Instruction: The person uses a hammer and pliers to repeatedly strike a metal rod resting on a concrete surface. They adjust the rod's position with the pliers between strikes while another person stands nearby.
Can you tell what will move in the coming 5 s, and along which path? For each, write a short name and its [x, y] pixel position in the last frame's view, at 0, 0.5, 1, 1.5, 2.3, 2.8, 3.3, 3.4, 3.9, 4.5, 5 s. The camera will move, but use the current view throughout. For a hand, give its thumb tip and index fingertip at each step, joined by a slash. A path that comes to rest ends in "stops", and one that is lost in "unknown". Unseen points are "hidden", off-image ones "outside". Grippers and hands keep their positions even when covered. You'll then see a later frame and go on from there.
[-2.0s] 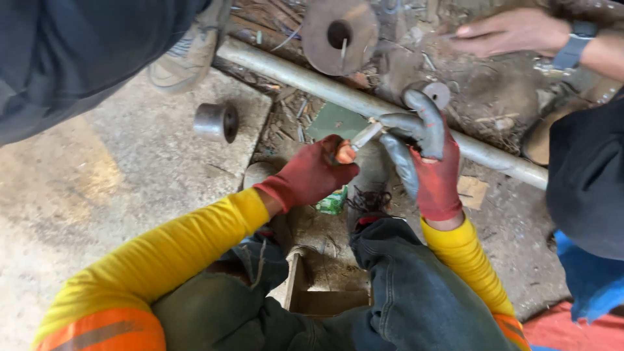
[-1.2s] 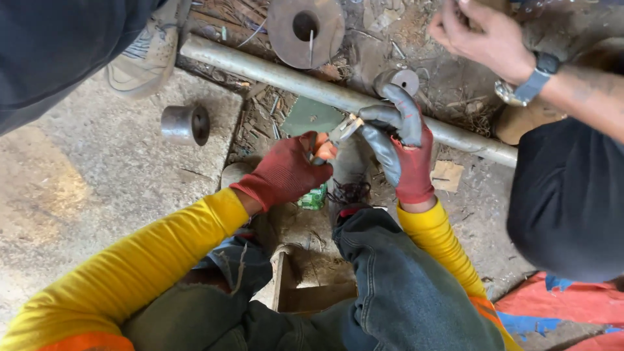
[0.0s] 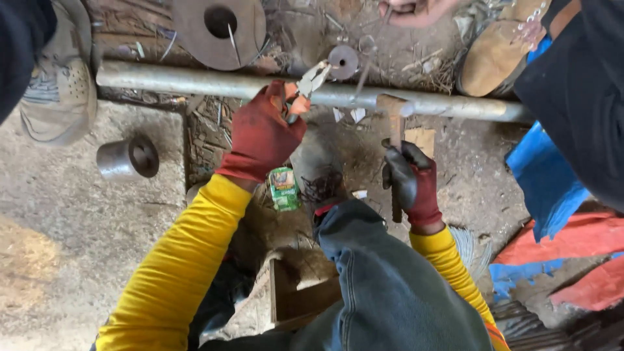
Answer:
orange-handled pliers: [302, 92] [300, 75] [311, 77] [322, 72] [329, 66] [331, 65] [330, 66] [326, 60] [320, 62] [322, 61] [330, 65]
rusty metal hammer: [396, 132] [401, 99] [394, 98] [392, 97] [387, 81] [399, 83] [451, 90] [438, 77] [410, 84] [407, 85] [385, 82]
small metal punch pin: [328, 64] [321, 48] [333, 52] [348, 49] [356, 57] [362, 56] [358, 54] [355, 44] [343, 35] [349, 42] [353, 46]
left hand: [295, 115]/[289, 96] [297, 106]/[292, 93] [304, 104]/[300, 90] [313, 98]/[305, 74] [304, 76]/[303, 61] [306, 76]/[304, 59] [307, 71]/[304, 59] [308, 76]/[309, 58] [312, 92]/[307, 66] [316, 80]/[307, 64] [304, 79]/[305, 61]
right hand: [388, 145]/[383, 143] [394, 118]/[381, 120] [389, 120]/[377, 115] [389, 118]/[377, 112] [385, 119]/[390, 123] [413, 138]/[410, 128] [430, 128]/[424, 137] [425, 122]/[418, 138] [404, 121]/[387, 122] [403, 123]/[386, 123] [392, 123]/[388, 126]

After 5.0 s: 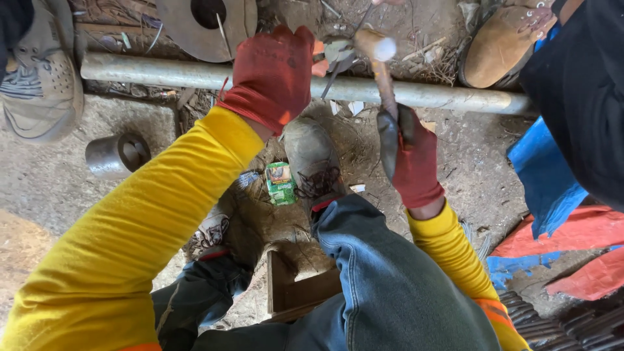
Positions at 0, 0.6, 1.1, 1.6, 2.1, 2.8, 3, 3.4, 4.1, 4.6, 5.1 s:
orange-handled pliers: [324, 55] [325, 53] [312, 53] [318, 89] [317, 61] [318, 66] [321, 69] [321, 72] [317, 65] stops
rusty metal hammer: [382, 74] [410, 80] [395, 74] [390, 69] [379, 68] [383, 74] [373, 76] [369, 81] [388, 73] stops
small metal punch pin: [349, 34] [355, 40] [329, 22] [338, 62] [346, 35] [348, 45] [346, 43] [342, 39] [335, 31] [336, 36] [339, 35]
left hand: [296, 70]/[297, 50] [300, 63]/[295, 52] [318, 92]/[318, 71] [312, 109]/[299, 101] [306, 92]/[300, 68] [311, 95]/[296, 65] [311, 97]/[298, 70] [309, 99]/[300, 75] [317, 99]/[321, 81] [315, 99]/[313, 83] [313, 98]/[302, 82]
right hand: [389, 118]/[385, 121] [401, 121]/[390, 121] [391, 118]/[373, 122] [383, 110]/[372, 116] [377, 109]/[371, 119] [385, 116]/[381, 116] [384, 117]/[388, 127] [388, 117]/[390, 123] [393, 111]/[376, 118] stops

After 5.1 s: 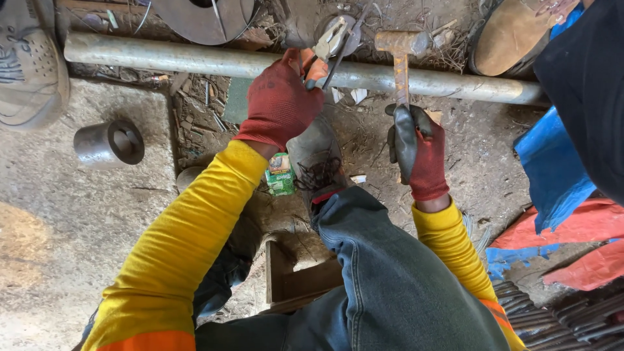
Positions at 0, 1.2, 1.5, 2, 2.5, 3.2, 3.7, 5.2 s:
orange-handled pliers: [321, 55] [327, 51] [324, 61] [276, 87] [291, 98] [347, 127] [343, 127] [349, 136]
rusty metal hammer: [401, 72] [396, 64] [388, 81] [393, 116] [380, 117] hidden hidden hidden
small metal punch pin: [344, 22] [364, 36] [336, 39] [284, 43] [324, 61] [375, 83] [363, 91] [358, 100]
left hand: [315, 90]/[304, 74] [301, 66]/[298, 44] [299, 66]/[296, 50] [293, 107]/[290, 104] [307, 113]/[305, 118] [365, 148]/[350, 129] [369, 159]/[345, 115] [367, 151]/[355, 130]
right hand: [400, 109]/[384, 113] [399, 106]/[395, 111] [396, 118]/[394, 124] [400, 135]/[415, 127] [351, 8]/outside [399, 101]/[391, 65] [364, 114]/[373, 75] [387, 110]/[388, 91]

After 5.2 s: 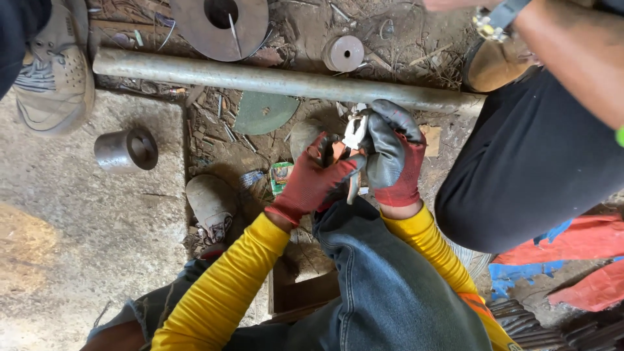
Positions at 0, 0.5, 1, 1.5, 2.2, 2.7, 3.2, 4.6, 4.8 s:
orange-handled pliers: [350, 146] [339, 144] [334, 141] [341, 144] [338, 147] [306, 90] [317, 79] [313, 87] [308, 84]
rusty metal hammer: hidden hidden hidden hidden hidden [379, 135] [384, 132] [396, 88] [394, 78]
small metal punch pin: [359, 113] [358, 112] [363, 116] [365, 112] [363, 118] [328, 60] [335, 48] [330, 56] [324, 51]
left hand: [367, 160]/[356, 141] [346, 166]/[323, 126] [354, 163]/[334, 135] [362, 168]/[341, 142] [343, 164]/[333, 143] [303, 112]/[300, 99] [313, 105]/[308, 86] [320, 109]/[316, 99] [313, 107]/[306, 100]
right hand: [385, 123]/[385, 106] [383, 125]/[379, 108] [400, 126]/[387, 108] [372, 130]/[384, 112] [372, 139]/[399, 106] [382, 152]/[393, 144] [386, 157]/[380, 157] [387, 121]/[382, 113] [388, 116]/[385, 111]

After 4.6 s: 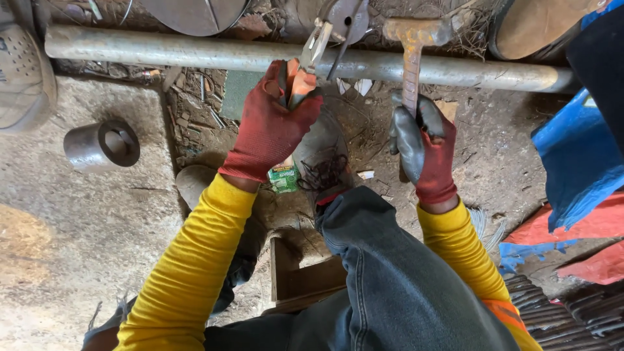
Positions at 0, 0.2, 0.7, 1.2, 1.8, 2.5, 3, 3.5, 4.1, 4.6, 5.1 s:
orange-handled pliers: [306, 69] [300, 64] [295, 56] [311, 60] [325, 44] [334, 31] hidden hidden [325, 38] stops
rusty metal hammer: [411, 66] [410, 54] [398, 49] [399, 46] [422, 52] [430, 66] [409, 59] [460, 62] [417, 47] [400, 8] [390, 19]
small metal punch pin: [327, 26] [319, 20] [326, 18] [333, 16] hidden hidden hidden hidden [365, 12] [360, 13] [357, 14]
left hand: [315, 97]/[311, 84] [307, 93]/[298, 85] [302, 84]/[291, 69] [310, 86]/[304, 71] [322, 72]/[311, 48] [309, 32]/[308, 19] unknown
right hand: [400, 110]/[393, 97] [401, 104]/[397, 96] [398, 89]/[397, 70] [403, 89]/[391, 88] [419, 91]/[403, 87] [430, 125]/[425, 128] [409, 109]/[401, 100] [433, 110]/[420, 94] [380, 98]/[391, 89] [351, 57]/[358, 53] [351, 62]/[355, 63]

